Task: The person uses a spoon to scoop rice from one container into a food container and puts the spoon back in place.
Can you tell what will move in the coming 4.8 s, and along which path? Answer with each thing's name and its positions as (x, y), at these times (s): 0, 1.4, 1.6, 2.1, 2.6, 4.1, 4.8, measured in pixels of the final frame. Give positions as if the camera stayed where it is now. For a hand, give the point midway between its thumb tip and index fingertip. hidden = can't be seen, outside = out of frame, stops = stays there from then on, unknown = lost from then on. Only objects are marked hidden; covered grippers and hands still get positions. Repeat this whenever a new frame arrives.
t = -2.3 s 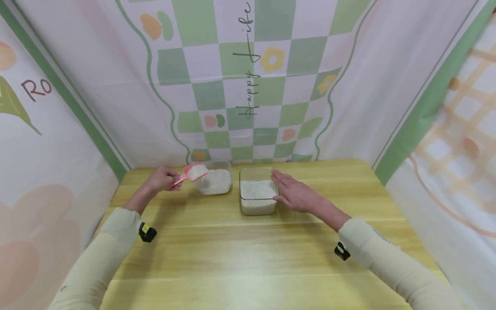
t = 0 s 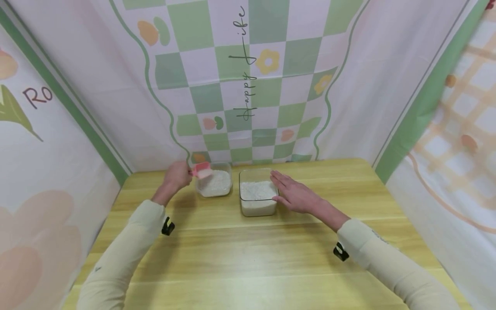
pink plastic scoop: (201, 171) (213, 167) (218, 167) (239, 171) (252, 178) (257, 188) (255, 189)
left hand: (200, 177) (208, 175) (215, 174) (234, 175) (249, 178) (260, 183) (251, 187)

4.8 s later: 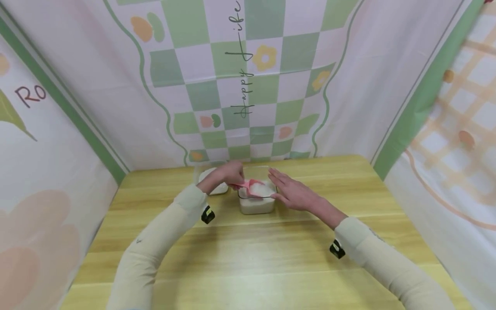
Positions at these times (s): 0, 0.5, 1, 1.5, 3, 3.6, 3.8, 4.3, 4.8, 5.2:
pink plastic scoop: (253, 187) (252, 185) (247, 182) (242, 180) (205, 173) (206, 173) (207, 173) (207, 175) (204, 176) (203, 176)
left hand: (249, 185) (247, 185) (243, 185) (237, 183) (205, 179) (207, 176) (208, 177) (205, 179) (201, 178) (200, 179)

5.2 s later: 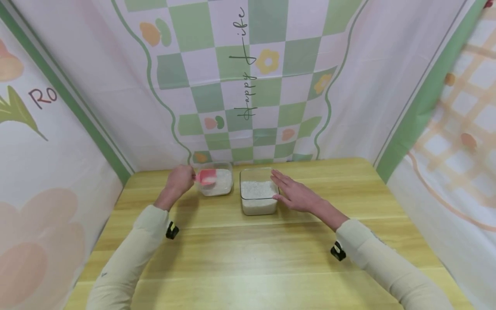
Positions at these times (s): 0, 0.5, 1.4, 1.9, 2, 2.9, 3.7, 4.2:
pink plastic scoop: (206, 177) (205, 175) (208, 169) (226, 168) (233, 170) (256, 183) (257, 187) (258, 189)
left hand: (203, 179) (200, 180) (203, 174) (221, 172) (229, 171) (262, 181) (265, 179) (262, 185)

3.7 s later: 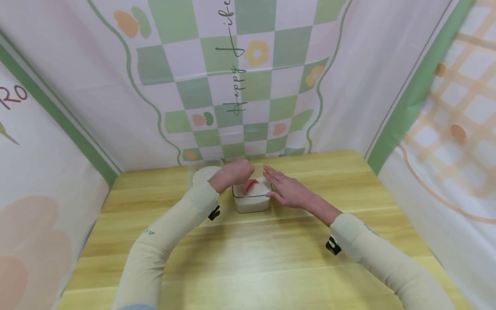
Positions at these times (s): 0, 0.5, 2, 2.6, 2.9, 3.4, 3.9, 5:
pink plastic scoop: (250, 185) (251, 187) (242, 180) (236, 177) (228, 174) (213, 175) (202, 176) (197, 177)
left hand: (257, 177) (254, 182) (238, 183) (231, 180) (223, 179) (208, 180) (200, 181) (195, 180)

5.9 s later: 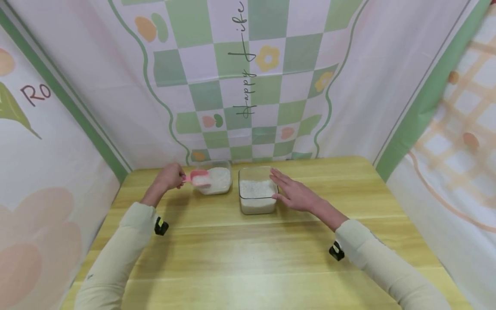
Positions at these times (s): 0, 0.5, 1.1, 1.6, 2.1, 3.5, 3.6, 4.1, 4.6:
pink plastic scoop: (198, 178) (195, 175) (199, 172) (218, 166) (240, 170) (257, 188) stops
left hand: (195, 180) (190, 177) (195, 176) (214, 171) (237, 170) (265, 180) (264, 181) (260, 187) (258, 185)

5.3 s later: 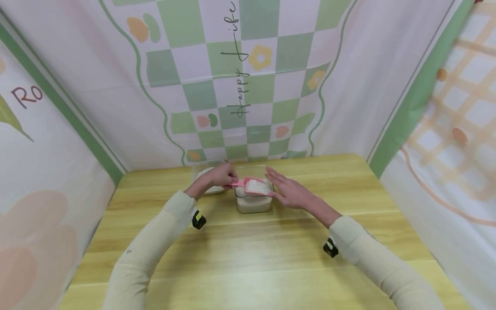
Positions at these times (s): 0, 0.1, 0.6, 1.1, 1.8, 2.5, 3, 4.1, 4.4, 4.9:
pink plastic scoop: (252, 186) (250, 185) (243, 181) (232, 175) (211, 174) (202, 177) (201, 175) (197, 169) (194, 169) (192, 171)
left hand: (244, 184) (244, 184) (238, 183) (226, 180) (208, 179) (200, 181) (199, 179) (196, 175) (191, 175) (189, 176)

